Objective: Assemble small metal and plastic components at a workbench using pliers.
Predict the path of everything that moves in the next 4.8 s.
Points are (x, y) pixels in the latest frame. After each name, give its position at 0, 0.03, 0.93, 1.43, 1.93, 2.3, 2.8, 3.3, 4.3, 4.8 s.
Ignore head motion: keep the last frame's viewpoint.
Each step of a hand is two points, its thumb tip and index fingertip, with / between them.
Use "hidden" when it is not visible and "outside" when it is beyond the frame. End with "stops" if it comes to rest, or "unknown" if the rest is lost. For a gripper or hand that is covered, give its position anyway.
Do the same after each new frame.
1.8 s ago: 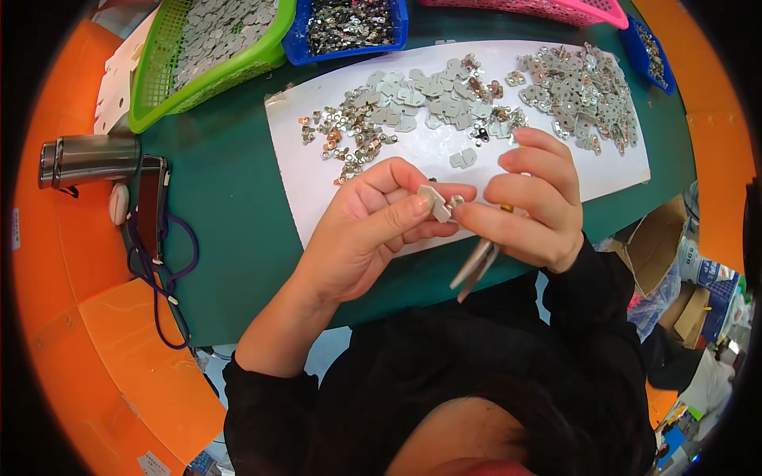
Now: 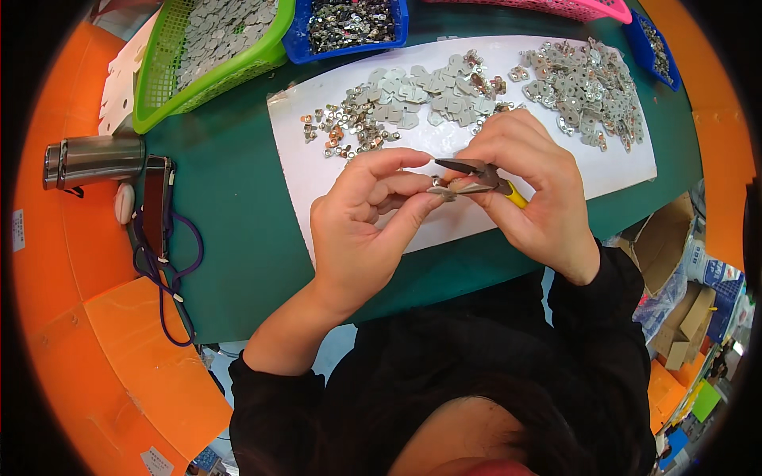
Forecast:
yellow-handled needle-nose pliers: (486, 177) (485, 177) (524, 134) (523, 239) (498, 183) (442, 230) (435, 224) (421, 221) (483, 154) (505, 161)
flat gray plastic plate: (442, 193) (441, 194) (492, 208) (444, 180) (385, 151) (380, 145) (333, 116) (286, 121) (436, 187) (425, 183)
small metal clip: (438, 184) (438, 186) (423, 219) (423, 219) (423, 219) (423, 219) (423, 219) (426, 203) (432, 165) (433, 177)
left hand: (432, 198)/(419, 155) (431, 198)/(419, 154) (417, 179)/(416, 169) (437, 202)/(438, 178) (386, 166)/(373, 157) (384, 152)/(379, 144) (312, 123)/(329, 107) (267, 120)/(288, 90) (433, 201)/(414, 159) (417, 190)/(423, 166)
right hand: (470, 183)/(465, 168) (469, 184)/(464, 169) (511, 132)/(502, 111) (516, 224)/(509, 213) (457, 190)/(457, 164) (452, 237)/(441, 213) (451, 225)/(437, 209) (417, 229)/(416, 207) (455, 165)/(459, 157) (473, 184)/(471, 156)

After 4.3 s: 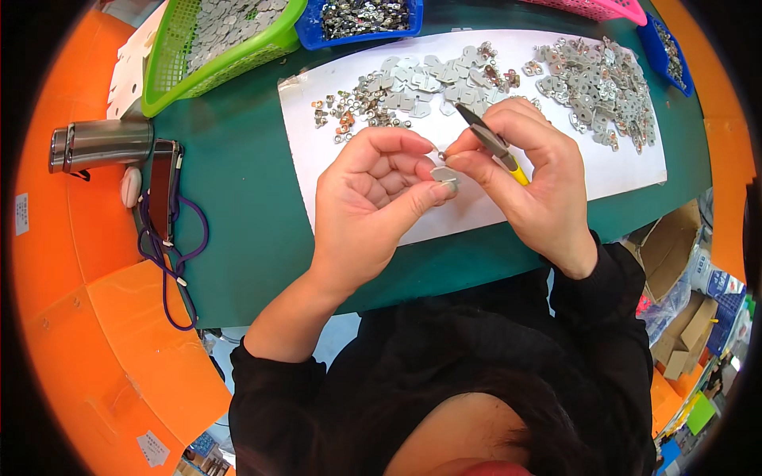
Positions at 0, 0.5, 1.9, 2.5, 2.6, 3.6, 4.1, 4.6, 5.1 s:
yellow-handled needle-nose pliers: (495, 145) (517, 154) (479, 183) (474, 200) (469, 199) (474, 219) (457, 200) (489, 201) (489, 204)
flat gray plastic plate: (445, 177) (435, 173) (427, 187) (423, 206) (421, 201) (420, 197) (416, 183) (437, 201) (439, 202)
small metal clip: (443, 155) (443, 167) (434, 180) (432, 202) (429, 200) (425, 197) (421, 181) (443, 199) (443, 201)
left hand: (442, 191)/(424, 148) (426, 179)/(433, 155) (422, 182)/(423, 169) (418, 194)/(427, 184) (411, 193)/(419, 189) (414, 189)/(412, 201) (404, 173)/(405, 186) (431, 191)/(426, 201) (434, 204)/(433, 216)
right hand: (466, 155)/(471, 148) (483, 176)/(482, 147) (471, 192)/(478, 163) (457, 199)/(463, 174) (457, 203)/(462, 180) (472, 199)/(480, 272) (469, 210)/(474, 216) (499, 217)/(513, 203) (497, 223)/(517, 210)

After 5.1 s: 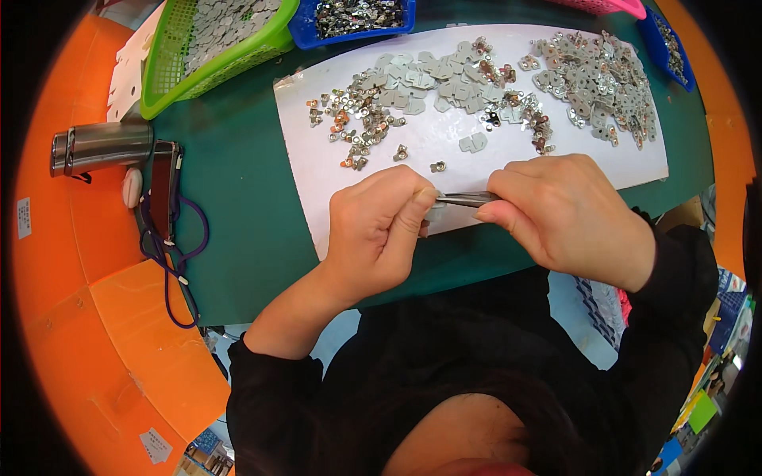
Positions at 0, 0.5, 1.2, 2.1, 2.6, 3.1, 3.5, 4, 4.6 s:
yellow-handled needle-nose pliers: (483, 200) (489, 207) (452, 165) (482, 168) (461, 184) (486, 199) (465, 179) (466, 173) (452, 197)
flat gray plastic plate: (433, 199) (410, 179) (368, 145) (438, 228) (434, 230) (389, 193) (398, 198) (403, 187) (389, 169)
small metal clip: hidden hidden hidden (450, 218) (443, 223) (407, 180) (417, 191) (419, 182) (406, 174)
left hand: (428, 200)/(427, 212) (421, 216)/(418, 212) (346, 136)/(368, 143) (429, 216)/(439, 195) (421, 218)/(426, 196) (404, 186)/(401, 157) (413, 193)/(410, 169) (413, 179)/(411, 158) (394, 174)/(405, 176)
right hand: (492, 218)/(512, 206) (492, 226)/(503, 195) (468, 172)/(456, 151) (465, 197)/(477, 185) (452, 208)/(462, 181) (493, 180)/(453, 142) (495, 165)/(464, 127) (489, 167)/(465, 131) (455, 191)/(461, 248)

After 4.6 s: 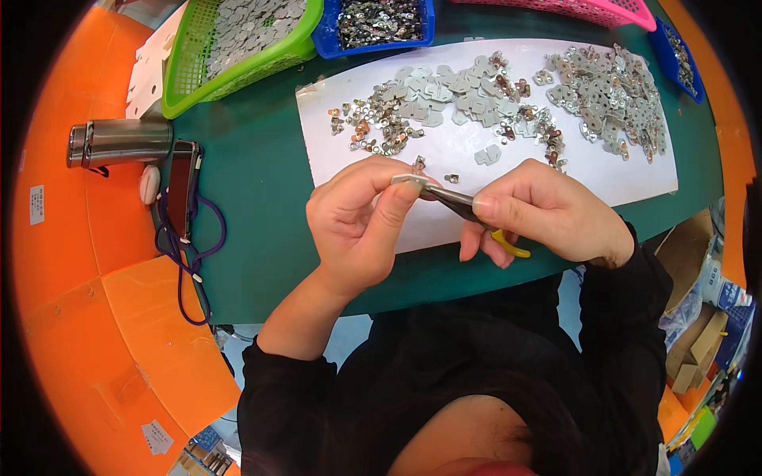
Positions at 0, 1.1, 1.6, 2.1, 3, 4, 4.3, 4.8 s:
yellow-handled needle-nose pliers: (469, 208) (466, 189) (463, 186) (460, 187) (634, 132) (491, 195) (516, 269) (546, 249)
flat gray plastic plate: (488, 155) (488, 155) (488, 155) (488, 155) (488, 155) (496, 223) (497, 243) (470, 247)
left hand: (415, 184)/(424, 186) (416, 173)/(420, 179) (411, 172)/(418, 178) (409, 174)/(417, 178) (422, 173)/(431, 157) (420, 168)/(426, 157) (452, 206)/(463, 190) (459, 243)/(471, 230)
right hand: (473, 202)/(476, 258) (480, 197)/(482, 197) (470, 197)/(480, 197) (466, 197)/(481, 201) (631, 129)/(639, 138) (512, 190)/(502, 171) (515, 248)/(507, 239) (538, 212)/(541, 204)

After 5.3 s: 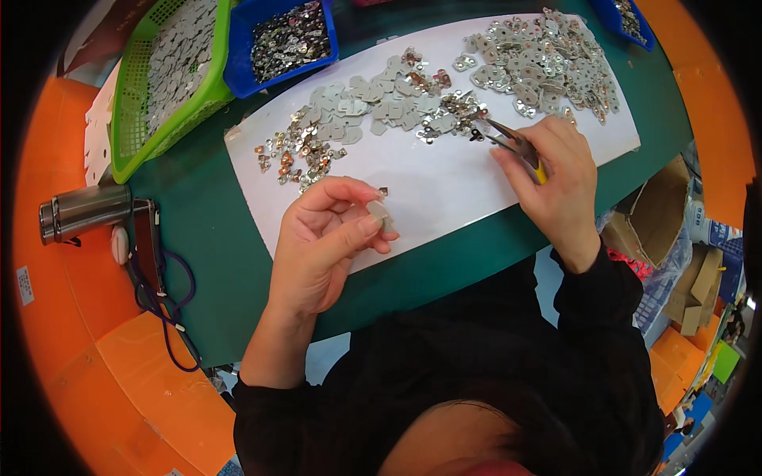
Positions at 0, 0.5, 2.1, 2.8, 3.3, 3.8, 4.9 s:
yellow-handled needle-nose pliers: (524, 148) (450, 192) (424, 202) (427, 224) (425, 238) (439, 226) (443, 219)
flat gray plastic plate: (380, 217) (402, 225) (382, 209) (354, 212) (373, 234) (384, 227) (396, 237)
small metal clip: hidden (400, 206) (390, 204) (364, 211) (379, 234) (390, 225) (402, 232)
left hand: (372, 220)/(371, 192) (397, 233)/(384, 194) (369, 216)/(365, 199) (336, 204)/(336, 208) (360, 228)/(356, 229) (370, 219)/(364, 227) (385, 234)/(383, 238)
right hand: (505, 154)/(519, 145) (422, 213)/(417, 202) (412, 226)/(429, 190) (433, 217)/(443, 233) (420, 223)/(445, 268) (442, 237)/(461, 228) (461, 226)/(479, 203)

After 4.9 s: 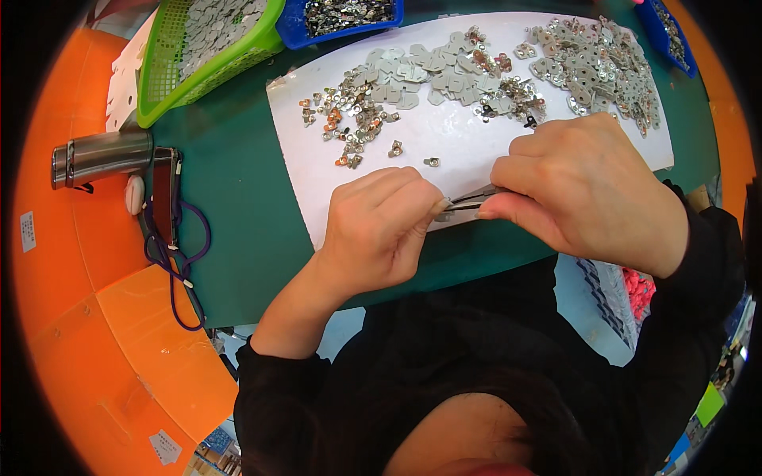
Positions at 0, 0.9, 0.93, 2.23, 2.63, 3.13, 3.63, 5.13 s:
yellow-handled needle-nose pliers: (491, 199) (476, 156) (481, 151) (479, 179) (499, 167) (504, 179) (522, 211) (487, 176)
flat gray plastic plate: (441, 209) (358, 137) (360, 138) (374, 138) (396, 152) (417, 169) (438, 182) (416, 199)
small metal clip: (431, 162) hidden hidden hidden (449, 179) (459, 165) (445, 184) (423, 191)
left hand: (428, 207)/(427, 209) (334, 130)/(356, 140) (336, 130)/(357, 141) (351, 130)/(369, 138) (376, 145)/(397, 153) (392, 152)/(428, 170) (410, 166)/(451, 189) (417, 199)/(410, 174)
right hand: (508, 209)/(528, 188) (486, 170)/(467, 151) (490, 165)/(472, 143) (494, 181)/(475, 164) (486, 176)/(479, 159) (486, 164)/(479, 149) (441, 185)/(466, 173) (499, 176)/(468, 121)

